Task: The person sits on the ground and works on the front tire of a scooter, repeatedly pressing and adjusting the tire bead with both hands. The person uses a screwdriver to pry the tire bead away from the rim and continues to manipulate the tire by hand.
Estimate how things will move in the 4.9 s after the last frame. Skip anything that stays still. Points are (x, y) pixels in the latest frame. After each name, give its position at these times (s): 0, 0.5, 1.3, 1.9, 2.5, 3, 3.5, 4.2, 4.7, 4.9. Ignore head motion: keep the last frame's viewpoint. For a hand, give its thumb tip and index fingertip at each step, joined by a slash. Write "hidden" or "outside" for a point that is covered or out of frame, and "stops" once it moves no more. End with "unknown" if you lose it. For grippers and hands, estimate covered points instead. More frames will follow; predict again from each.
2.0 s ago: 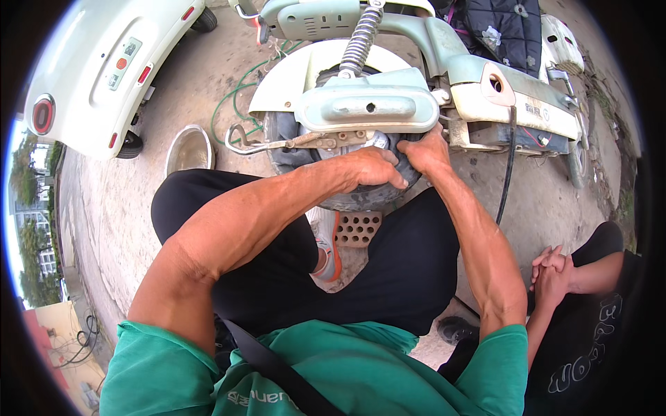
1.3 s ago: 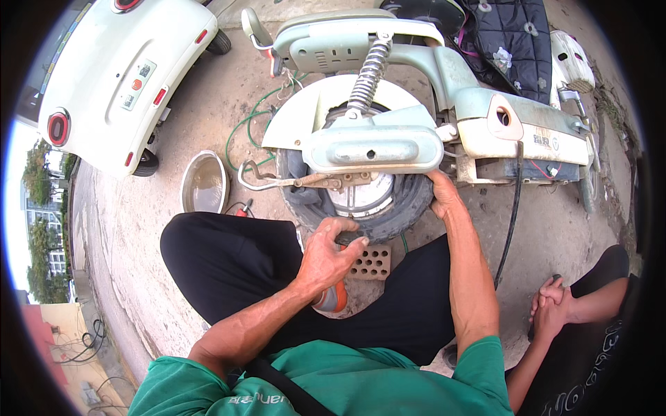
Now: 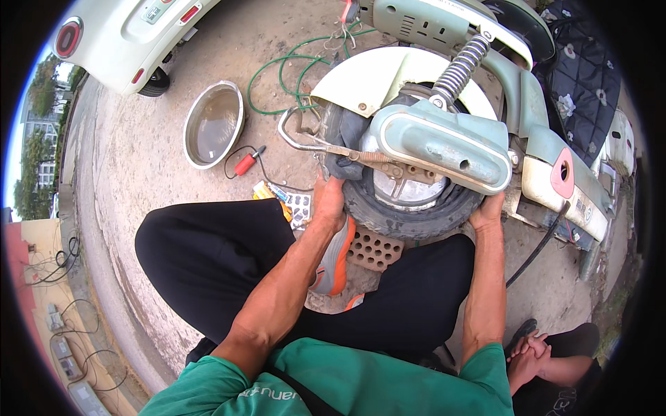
scooter wheel with black tire: (401, 187) (407, 188) (407, 190) (402, 188) (404, 186) (409, 188) (404, 185) (399, 185) (392, 176) (392, 175)
dark gray rubber inner tube: (343, 156) (341, 147) (341, 147) (341, 147) (341, 147) (341, 147) (346, 130) (350, 123) (445, 191) (448, 191)
left hand: (347, 164)/(343, 156) (327, 159)/(350, 150) (339, 153)/(348, 147) (338, 144)/(353, 138) (330, 142)/(338, 141) (335, 153)/(326, 147) (338, 142)/(357, 136) (335, 135)/(348, 132) (421, 227)/(423, 203) (436, 216)/(433, 189)
right hand: (494, 168)/(474, 156) (507, 173)/(489, 156) (509, 190)/(491, 170) (512, 176)/(487, 159) (507, 186)/(484, 170) (507, 181)/(485, 165) (511, 170)/(490, 157) (505, 178)/(485, 163) (464, 177)/(472, 172) (462, 176)/(474, 175)

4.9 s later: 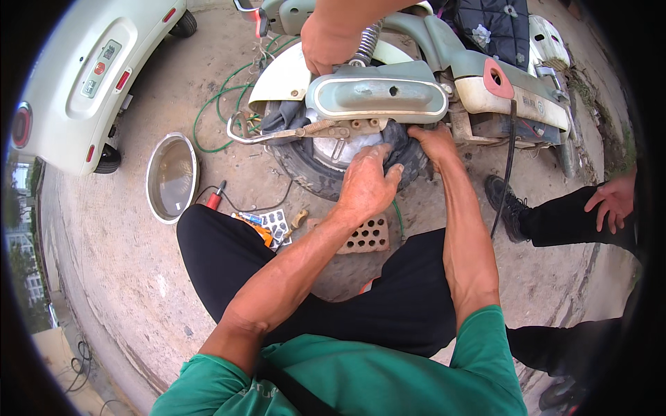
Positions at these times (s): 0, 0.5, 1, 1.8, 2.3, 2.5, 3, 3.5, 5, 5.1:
scooter wheel with black tire: (343, 154) (343, 155) (340, 151) (342, 156) (343, 155) (342, 155) (342, 154) (339, 151) (363, 157) (361, 157)
left hand: (396, 167)/(384, 147) (423, 161)/(402, 142) (406, 149)/(384, 140) (416, 162)/(405, 160) (407, 151)/(391, 150) (403, 152)/(388, 142) (412, 159)/(398, 144) (420, 164)/(403, 158) (310, 150)/(302, 142) (309, 149)/(301, 142)
right hand: (407, 129)/(419, 126) (398, 128)/(416, 125) (402, 130)/(413, 124) (397, 131)/(402, 117) (403, 131)/(407, 115) (399, 130)/(404, 116) (401, 129)/(403, 118) (400, 130)/(415, 116) (442, 114)/(427, 112) (440, 113)/(426, 111)

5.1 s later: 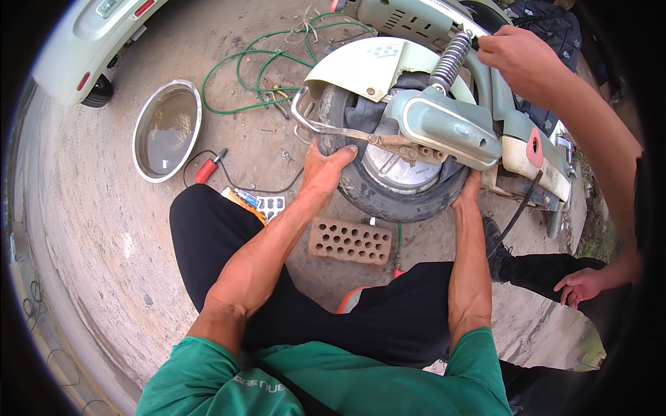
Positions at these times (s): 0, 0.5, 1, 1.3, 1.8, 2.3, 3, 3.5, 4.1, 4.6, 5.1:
scooter wheel with black tire: (391, 171) (393, 172) (393, 172) (391, 172) (389, 169) (385, 171) (381, 166) (384, 168) (380, 162) (379, 159) (383, 166)
dark gray rubber inner tube: (450, 170) (450, 170) (450, 170) (450, 170) (450, 170) (450, 170) (445, 176) (452, 172) (441, 164) (441, 159) (446, 169)
left hand: (351, 149)/(337, 135) (351, 144)/(352, 137) (358, 155)/(337, 147) (354, 152)/(333, 142) (354, 132)/(348, 125) (342, 138)/(332, 141) (438, 211)/(431, 179) (454, 199)/(436, 169) (437, 187)/(422, 175) (441, 192)/(427, 185) (441, 196)/(424, 184)
right hand: (473, 153)/(457, 145) (474, 162)/(457, 152) (483, 151)/(462, 140) (478, 153)/(461, 141) (471, 172)/(454, 158) (465, 172)/(448, 162) (443, 167)/(460, 167) (445, 168)/(463, 168) (447, 156)/(456, 157) (435, 165)/(459, 162) (437, 171)/(464, 165)

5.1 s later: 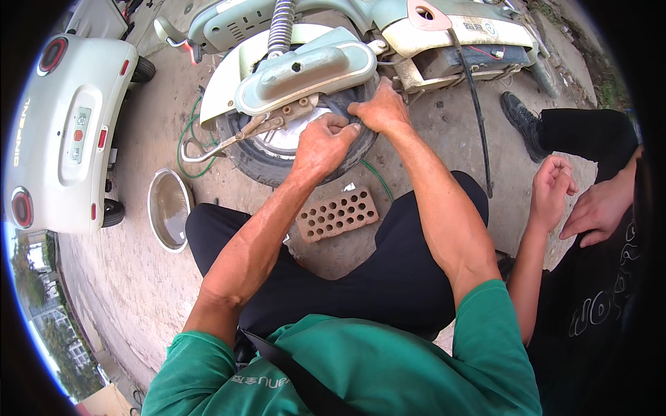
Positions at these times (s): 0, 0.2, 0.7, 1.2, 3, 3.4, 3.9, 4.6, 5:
scooter wheel with black tire: (296, 140) (293, 140) (297, 141) (303, 138) (317, 139) (335, 136) (318, 138) stops
dark gray rubber inner tube: (339, 104) (334, 106) (338, 98) (340, 101) (247, 114) (247, 114) (256, 113) (260, 73) (260, 70)
left hand: (355, 129)/(343, 129) (349, 127)/(338, 127) (356, 110)/(353, 115) (376, 134)/(365, 121) (260, 147)/(254, 147) (254, 144)/(255, 131) (244, 121)/(243, 112) (238, 112)/(260, 100) (239, 106)/(273, 96)
right hand: (350, 110)/(382, 85) (351, 95)/(381, 82) (354, 90)/(368, 83) (371, 90)/(370, 87) (391, 70)/(375, 77) (388, 70)/(371, 76) (390, 70)/(373, 77) (387, 70)/(367, 77) (388, 71)/(367, 77)

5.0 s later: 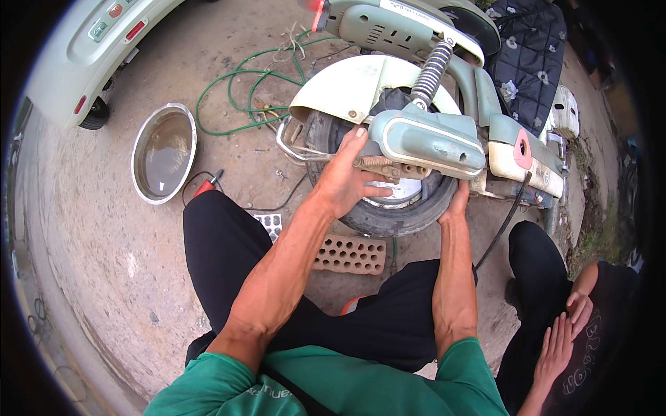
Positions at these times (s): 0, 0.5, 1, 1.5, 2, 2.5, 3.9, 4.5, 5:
dark gray rubber inner tube: (391, 102) (390, 101) (391, 102) (391, 102) (386, 102) (387, 101) (421, 192) stops
left hand: (359, 125)/(378, 130) (359, 125)/(374, 135) (333, 203)/(334, 175) (367, 208)/(354, 155) (388, 189)/(373, 138) (393, 188)/(381, 134) (325, 176)/(309, 155) (337, 151)/(325, 146) (339, 139)/(314, 126)
right hand: (463, 164)/(439, 153) (465, 163)/(440, 153) (465, 165)/(441, 156) (467, 164)/(444, 155) (468, 165)/(443, 156) (468, 164)/(445, 153) (463, 156)/(440, 149) (458, 164)/(440, 154) (458, 179)/(443, 168)

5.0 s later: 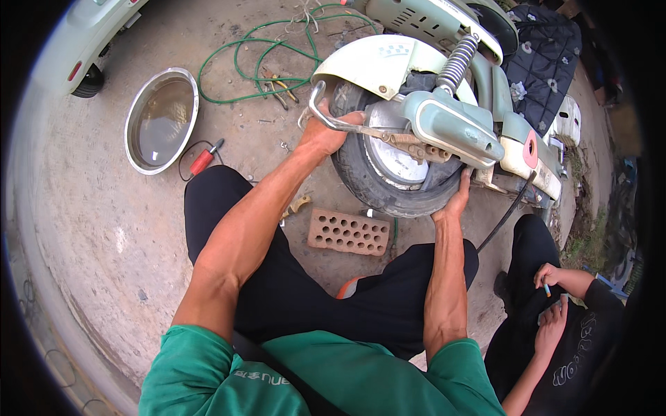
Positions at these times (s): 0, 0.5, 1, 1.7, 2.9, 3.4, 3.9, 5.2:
scooter wheel with black tire: (395, 164) (394, 166) (390, 160) (389, 166) (383, 153) (391, 162) (385, 160) (385, 154)
left hand: (358, 115)/(331, 100) (365, 148)/(344, 131) (361, 139)/(342, 127) (351, 137)/(334, 120) (418, 168)/(406, 160) (437, 197)/(415, 190) (434, 188)/(416, 168) (436, 200)/(410, 169)
right hand: (468, 169)/(453, 157) (473, 160)/(455, 149) (468, 154)/(451, 145) (450, 171)/(448, 168) (432, 166)/(448, 165) stops

